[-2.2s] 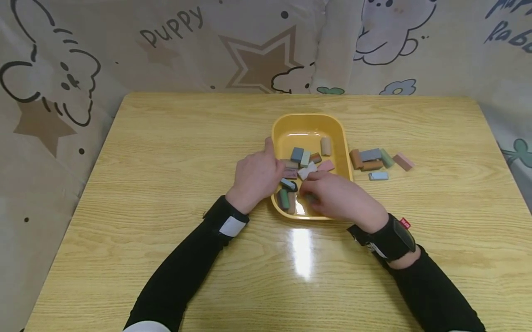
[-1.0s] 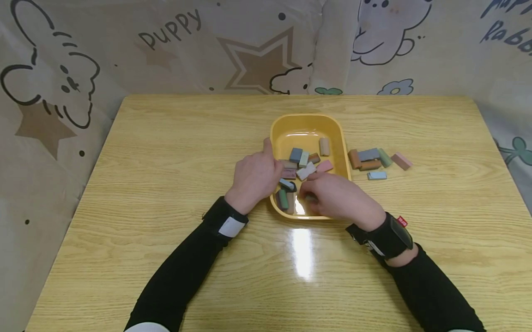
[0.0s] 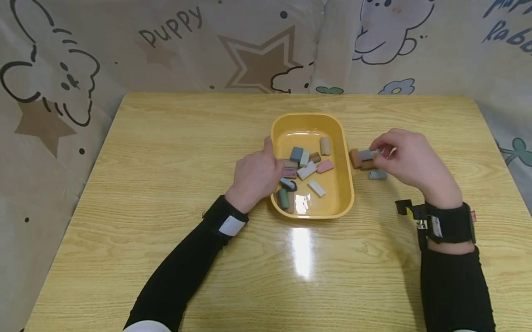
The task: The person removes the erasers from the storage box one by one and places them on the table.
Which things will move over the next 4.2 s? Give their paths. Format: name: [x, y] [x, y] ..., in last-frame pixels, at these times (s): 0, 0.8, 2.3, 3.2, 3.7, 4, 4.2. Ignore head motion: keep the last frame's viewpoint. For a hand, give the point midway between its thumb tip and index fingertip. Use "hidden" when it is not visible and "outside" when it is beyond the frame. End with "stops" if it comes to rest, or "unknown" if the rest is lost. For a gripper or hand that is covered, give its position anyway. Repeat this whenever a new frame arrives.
pale green eraser: [377, 152] [404, 171] [405, 176] stops
white eraser: [316, 188] [316, 188] [316, 188] [314, 189] [349, 162] [373, 156] [377, 160]
right hand: [365, 155] [390, 169] [312, 181] [306, 190] [337, 165] [360, 158] [364, 162]

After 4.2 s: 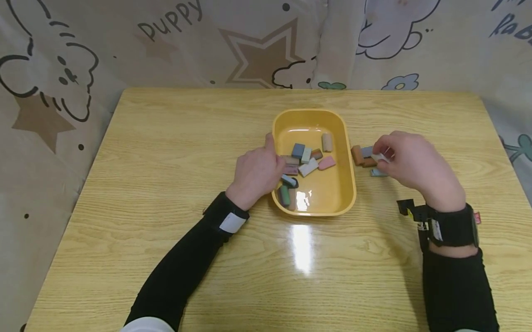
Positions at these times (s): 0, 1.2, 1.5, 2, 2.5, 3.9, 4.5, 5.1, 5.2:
white eraser: [380, 158] [359, 172] stops
light blue eraser: [288, 180] [288, 180] [288, 180] [288, 180] [286, 179] [303, 181] [350, 150] [376, 135] [385, 132]
right hand: [367, 159] [347, 157] [335, 159] [288, 183] [283, 188] [296, 187] [340, 152] [366, 135] [374, 132]

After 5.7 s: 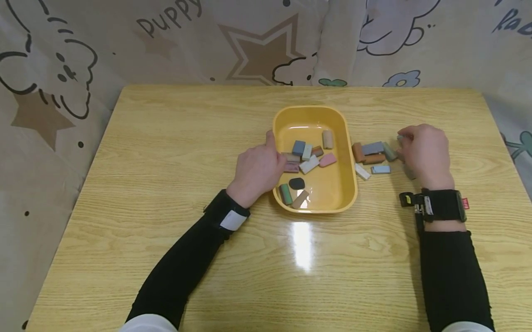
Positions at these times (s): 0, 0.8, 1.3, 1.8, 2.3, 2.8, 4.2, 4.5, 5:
tan eraser: [300, 198] [300, 198] [300, 198] [297, 202] [299, 201] [307, 195] [382, 183] stops
right hand: [390, 138] [386, 129] [331, 160] [293, 201] [293, 200] [300, 194] [371, 180] [369, 180] [368, 161]

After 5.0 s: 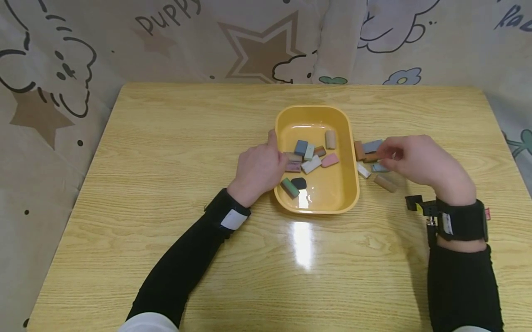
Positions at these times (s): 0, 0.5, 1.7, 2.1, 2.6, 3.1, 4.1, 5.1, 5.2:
dark green eraser: [289, 187] [289, 187] [293, 196] [293, 195] [306, 179] [351, 143] [415, 142] stops
right hand: [368, 160] [331, 171] [289, 198] [288, 197] [301, 179] [345, 147] [406, 143] [343, 151] [331, 157]

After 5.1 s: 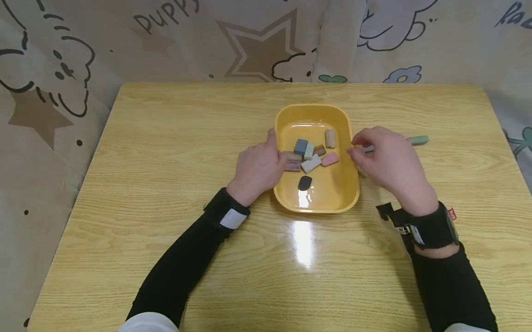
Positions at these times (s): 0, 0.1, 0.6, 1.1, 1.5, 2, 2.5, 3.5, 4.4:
black oval eraser: [304, 184] [304, 184] [305, 183] [309, 187] [312, 186] [349, 150] [416, 136] [425, 151] [425, 151]
right hand: [343, 150] [331, 157] [295, 185] [298, 191] [303, 189] [337, 155] [402, 139] unknown

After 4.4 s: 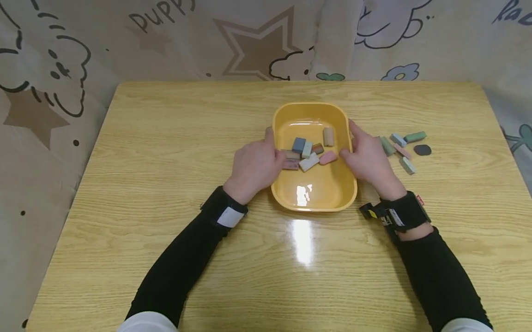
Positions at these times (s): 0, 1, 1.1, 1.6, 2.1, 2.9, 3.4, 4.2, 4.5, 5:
pale mint eraser: [306, 149] [306, 149] [306, 149] [311, 149] [308, 152] [282, 128] [246, 123] [244, 133] hidden hidden
left hand: [269, 141] [289, 128] [296, 129] [308, 148] [301, 153] [280, 132] [245, 126] [243, 138] [252, 129] [290, 140]

